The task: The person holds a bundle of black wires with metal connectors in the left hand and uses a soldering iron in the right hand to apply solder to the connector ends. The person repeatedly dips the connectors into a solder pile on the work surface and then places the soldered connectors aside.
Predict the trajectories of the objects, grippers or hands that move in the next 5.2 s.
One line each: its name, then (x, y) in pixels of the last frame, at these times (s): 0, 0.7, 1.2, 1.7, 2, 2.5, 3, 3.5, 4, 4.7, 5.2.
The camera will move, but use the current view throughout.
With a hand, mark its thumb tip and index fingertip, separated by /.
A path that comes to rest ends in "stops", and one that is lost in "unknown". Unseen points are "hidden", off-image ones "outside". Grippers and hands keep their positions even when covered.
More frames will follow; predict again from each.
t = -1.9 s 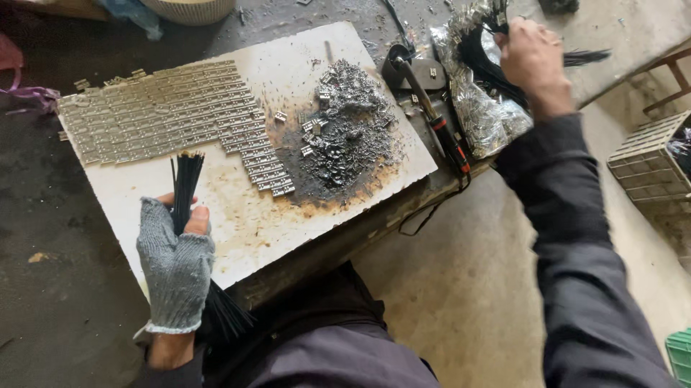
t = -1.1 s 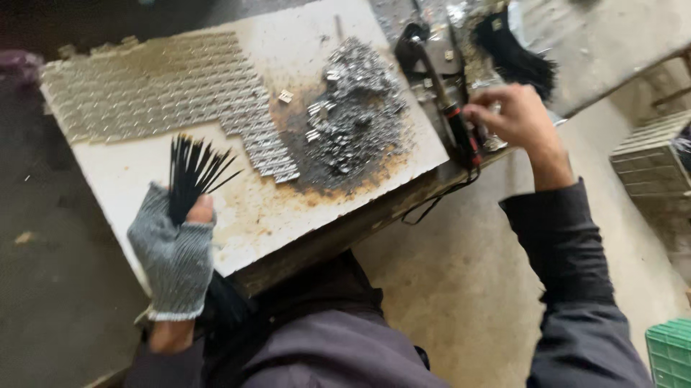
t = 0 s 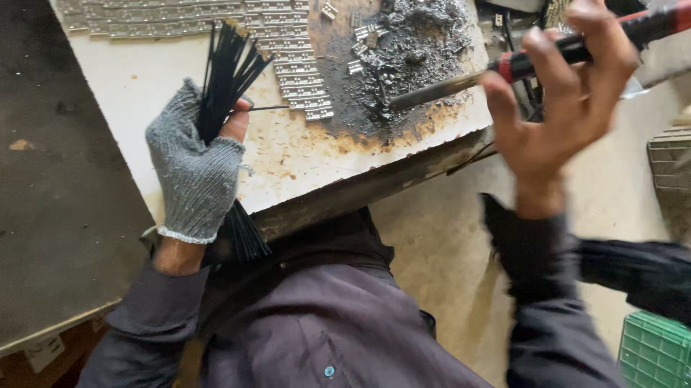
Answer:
red and black soldering iron: (529, 65) (528, 95) (523, 82) (516, 81) (514, 88) (445, 112) (434, 96) (528, 77) (521, 86) (464, 118) (453, 105)
bundle of black wires: (212, 124) (221, 127) (224, 131) (230, 131) (239, 132) (254, 124) (259, 124) (196, 137) (219, 162) (252, 132) (260, 130)
left hand: (245, 110)/(242, 105) (254, 116)/(249, 109) (259, 117)/(254, 111) (268, 120)/(254, 120) (274, 123)/(259, 129) (274, 122)/(258, 117) (275, 122)/(260, 116) (235, 133)/(231, 124) (238, 152)/(233, 134) (281, 122)/(272, 119) (278, 119)/(266, 121)
right hand: (512, 79)/(540, 47) (522, 86)/(515, 74) (522, 72)/(505, 70) (529, 65)/(510, 68) (550, 70)/(524, 84) (454, 93)/(437, 95) (442, 67)/(432, 88) (565, 64)/(538, 74) (560, 71)/(532, 81) (488, 105)/(470, 106) (474, 82)/(462, 97)

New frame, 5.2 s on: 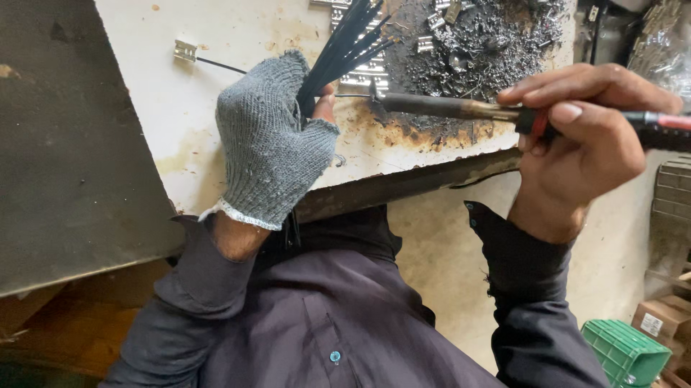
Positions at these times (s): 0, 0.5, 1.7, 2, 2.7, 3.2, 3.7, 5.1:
red and black soldering iron: (540, 120) (588, 100) (533, 106) (522, 102) (517, 114) (505, 133) (613, 100) (521, 113)
bundle of black wires: (308, 97) (311, 94) (270, 75) (277, 79) (292, 80) (303, 74) (304, 69) (294, 82)
left hand: (333, 88)/(317, 87) (331, 93)/(316, 87) (300, 70)/(300, 64) (303, 73)/(307, 63) (312, 71)/(296, 62) (313, 75)/(300, 61) (315, 73)/(301, 64) (321, 65)/(311, 57)
right hand: (585, 101)/(560, 114) (656, 88)/(609, 90) (571, 100)/(546, 90) (562, 89)/(536, 81) (559, 107)/(537, 99) (521, 100)/(502, 105) (671, 92)/(625, 88) (551, 91)/(527, 98)

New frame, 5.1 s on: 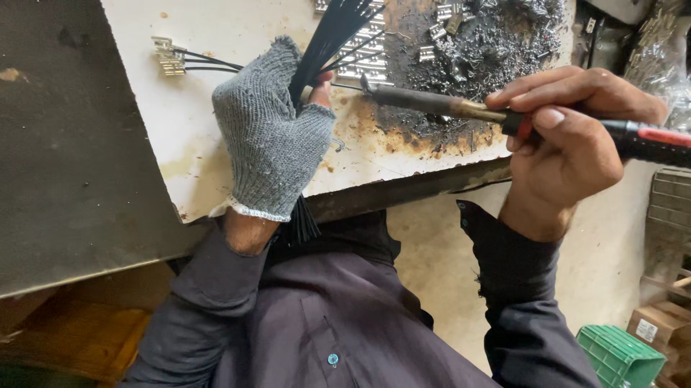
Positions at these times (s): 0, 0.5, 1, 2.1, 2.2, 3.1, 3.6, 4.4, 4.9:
red and black soldering iron: (527, 123) (577, 105) (596, 114) (523, 161) (512, 176) (596, 125) (539, 114) (494, 136) (621, 116)
bundle of black wires: (301, 88) (306, 83) (60, 86) (319, 81) (319, 78) (64, 65) (251, 66) (278, 65) (275, 69)
left hand: (329, 72)/(318, 64) (327, 75)/(319, 68) (182, 100)/(176, 92) (344, 68)/(332, 58) (342, 71)/(331, 61) (113, 79)/(122, 98) (295, 57)/(287, 55) (306, 55)/(297, 41) (294, 56)/(293, 49)
right hand: (557, 102)/(533, 108) (643, 88)/(590, 95) (639, 110)/(610, 110) (517, 122)/(503, 135) (496, 136)/(489, 148) (637, 115)/(611, 112) (580, 106)/(549, 96) (495, 96)/(479, 103) (674, 116)/(641, 111)

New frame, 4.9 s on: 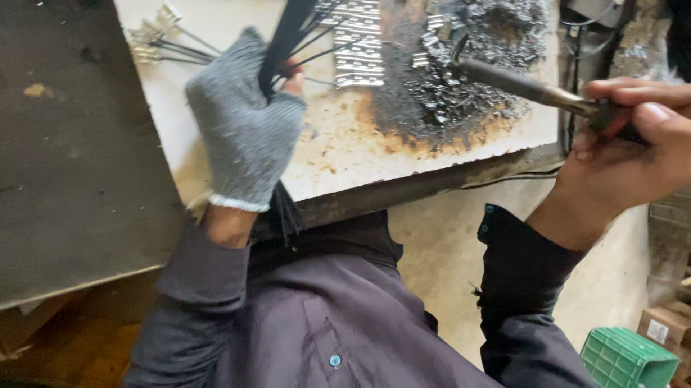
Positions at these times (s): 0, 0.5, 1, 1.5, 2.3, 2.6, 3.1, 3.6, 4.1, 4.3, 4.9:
red and black soldering iron: (605, 115) (576, 114) (519, 109) (493, 145) (500, 114) (515, 70) (586, 117) (591, 115) (516, 104) (508, 110) (593, 98)
bundle of black wires: (271, 81) (199, 135) (271, 82) (279, 81) (285, 75) (288, 74) (224, 79) (250, 112) (294, 72) (297, 73) (290, 75)
left hand: (289, 68)/(288, 62) (223, 104)/(215, 108) (296, 67)/(298, 63) (295, 77)/(300, 61) (300, 70)/(299, 58) (303, 69)/(301, 58) (248, 79)/(255, 75) (279, 119)/(276, 111) (316, 65)/(309, 57) (318, 66)/(311, 56) (306, 70)/(305, 60)
right hand: (655, 114)/(624, 110) (622, 110)/(594, 110) (553, 100)/(531, 94) (476, 106)/(466, 128) (523, 91)/(500, 88) (552, 47)/(529, 61) (631, 111)/(603, 115) (634, 109)/(603, 105) (551, 95)/(534, 92) (529, 93)/(512, 92) (643, 90)/(610, 89)

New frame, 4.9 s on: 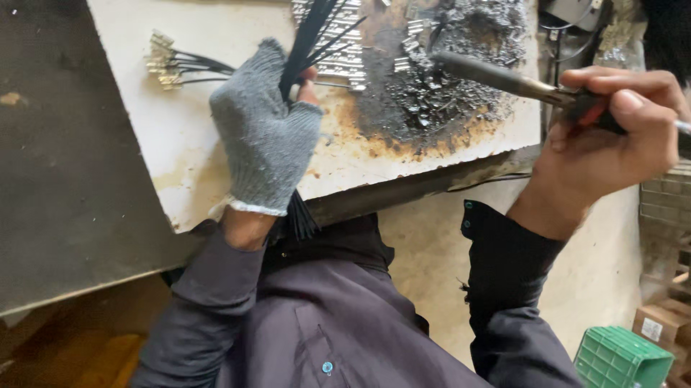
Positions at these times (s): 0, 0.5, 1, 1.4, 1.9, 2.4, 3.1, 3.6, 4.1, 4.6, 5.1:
red and black soldering iron: (583, 105) (562, 122) (504, 112) (477, 96) (464, 151) (525, 106) (519, 98) (511, 99) (485, 100) (494, 98) (475, 125)
bundle of black wires: (290, 84) (111, 114) (241, 56) (264, 57) (276, 55) (261, 58) (220, 130) (245, 61) (259, 62) (264, 63) (247, 110)
small metal connector: (357, 83) (357, 83) (357, 83) (357, 83) (357, 83) (357, 83) (357, 83) (357, 83) (357, 83) (335, 87) (322, 121)
left hand: (306, 79)/(305, 70) (156, 131)/(154, 135) (270, 44)/(275, 41) (286, 52)/(283, 52) (287, 55)/(283, 49) (270, 56)/(273, 54) (250, 120)/(248, 111) (274, 54)/(275, 46) (276, 51)/(279, 30) (276, 66)/(278, 44) (270, 97)/(259, 90)
right hand: (629, 97)/(599, 95) (595, 112)/(570, 112) (534, 104)/(505, 97) (504, 84)/(479, 74) (445, 96)/(435, 116) (557, 94)/(533, 88) (545, 81)/(522, 80) (550, 89)/(529, 78) (517, 83)/(498, 85) (524, 80)/(500, 75) (502, 109)/(483, 110)

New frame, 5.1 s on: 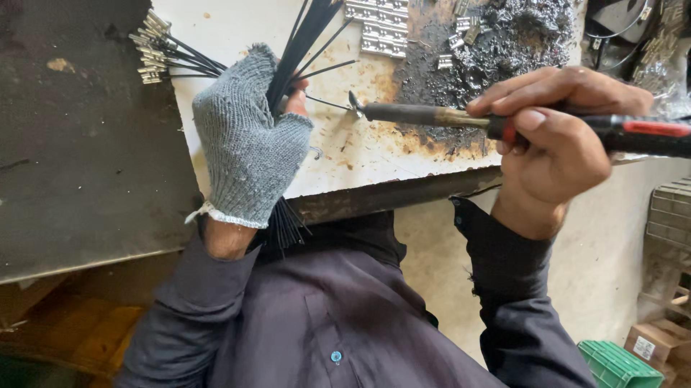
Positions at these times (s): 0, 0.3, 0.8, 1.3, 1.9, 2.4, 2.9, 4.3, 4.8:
red and black soldering iron: (516, 128) (511, 122) (538, 114) (535, 117) (505, 150) (494, 159) (616, 138) (574, 107) (541, 82)
bundle of black wires: (279, 95) (253, 80) (281, 79) (260, 93) (277, 112) (280, 115) (267, 115) (285, 42) (304, 47)
left hand: (303, 84)/(292, 75) (285, 67)/(285, 59) (299, 77)/(301, 61) (293, 81)/(286, 78) (300, 105)/(297, 95) (305, 105)/(296, 98) (290, 108)/(285, 102) (322, 32)/(314, 29) (323, 41)/(318, 25)
right hand: (549, 114)/(526, 113) (543, 110)/(528, 107) (570, 103)/(547, 97) (573, 102)/(544, 93) (533, 142)/(513, 132) (514, 144)/(512, 139) (676, 133)/(644, 129) (620, 91)/(592, 90) (584, 59)/(561, 66)

